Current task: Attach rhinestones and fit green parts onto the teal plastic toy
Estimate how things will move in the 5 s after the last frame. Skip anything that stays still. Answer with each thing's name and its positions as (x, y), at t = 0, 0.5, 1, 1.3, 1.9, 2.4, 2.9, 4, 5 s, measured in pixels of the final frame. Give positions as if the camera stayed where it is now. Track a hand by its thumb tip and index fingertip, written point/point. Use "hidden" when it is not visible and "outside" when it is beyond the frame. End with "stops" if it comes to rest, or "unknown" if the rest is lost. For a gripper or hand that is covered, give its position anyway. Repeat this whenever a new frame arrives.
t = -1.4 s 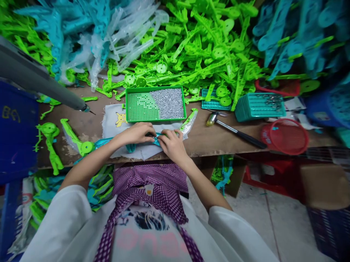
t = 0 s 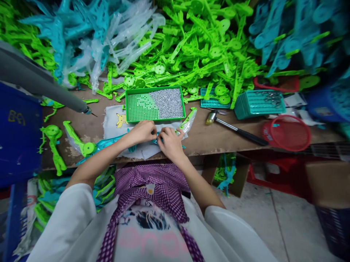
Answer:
left hand: (154, 134)/(155, 136) (154, 133)/(155, 135) (154, 133)/(156, 136) (144, 129)/(146, 129) (146, 136)/(148, 136) (144, 133)/(148, 132) (142, 133)/(141, 133) (135, 135)/(135, 129) (137, 136)/(135, 131)
right hand: (159, 136)/(158, 138) (159, 136)/(157, 138) (159, 136)/(157, 139) (160, 138)/(158, 138) (153, 134)/(152, 136) (152, 135)/(149, 135) (147, 136)/(146, 135) (139, 123)/(137, 119) outside

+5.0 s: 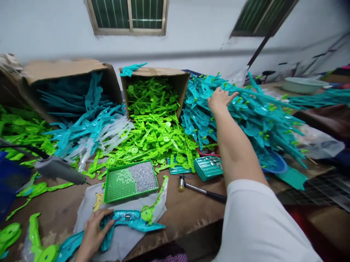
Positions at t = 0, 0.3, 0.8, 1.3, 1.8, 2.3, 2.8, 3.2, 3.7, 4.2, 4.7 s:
teal toy bow shell with green end parts: (108, 221) (109, 218) (103, 226) (103, 232) (110, 229) (112, 231) (110, 231) (107, 225) stops
teal toy bow cover half: hidden (211, 80) (190, 130) (148, 208) (93, 239) (94, 236) (90, 234) (93, 207) (92, 204) stops
clear plastic curved piece: hidden hidden hidden hidden hidden hidden hidden hidden hidden (108, 153) (161, 216)
left hand: (115, 219)/(114, 211) (115, 218)/(114, 211) (112, 218)/(118, 211) (124, 236)/(120, 219) (131, 235)/(124, 219) (121, 235)/(124, 221) (123, 239)/(125, 219) (124, 237)/(124, 218) (123, 239)/(126, 218) (124, 237)/(126, 216) (128, 233)/(125, 216)
right hand: (205, 92)/(211, 93) (212, 90)/(215, 89) (221, 175)/(216, 186) (200, 246)/(208, 247) (143, 242)/(154, 240) (142, 228)/(152, 224) (136, 221)/(148, 220) (126, 192)/(130, 187) (111, 150)/(112, 147) (114, 146)/(118, 145) (169, 214)/(175, 208)

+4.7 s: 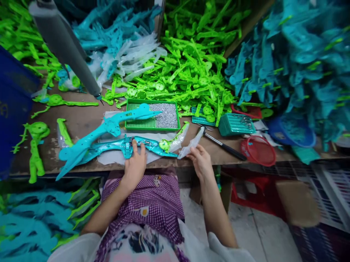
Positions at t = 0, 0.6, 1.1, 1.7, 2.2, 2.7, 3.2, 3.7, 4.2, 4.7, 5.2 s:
clear plastic curved piece: (192, 143) (200, 135) (200, 135) (200, 135) (200, 135) (196, 142) (203, 142) (193, 139) stops
left hand: (145, 153)/(142, 142) (143, 150)/(141, 140) (164, 139)/(165, 138) (165, 144)/(166, 141) (157, 143)/(162, 141) (155, 144)/(161, 143) (158, 146)/(161, 144) (160, 158)/(162, 144) (160, 156)/(162, 143) (161, 153)/(161, 142) (159, 152)/(161, 143)
right hand: (190, 147)/(192, 145) (177, 144)/(174, 138) (175, 142)/(171, 138) (177, 145)/(170, 140) (169, 146)/(163, 143) (195, 141)/(200, 137) (200, 143)/(201, 148) (194, 136)/(192, 143) (196, 136)/(199, 141) (199, 102)/(196, 104) (194, 95)/(191, 97)

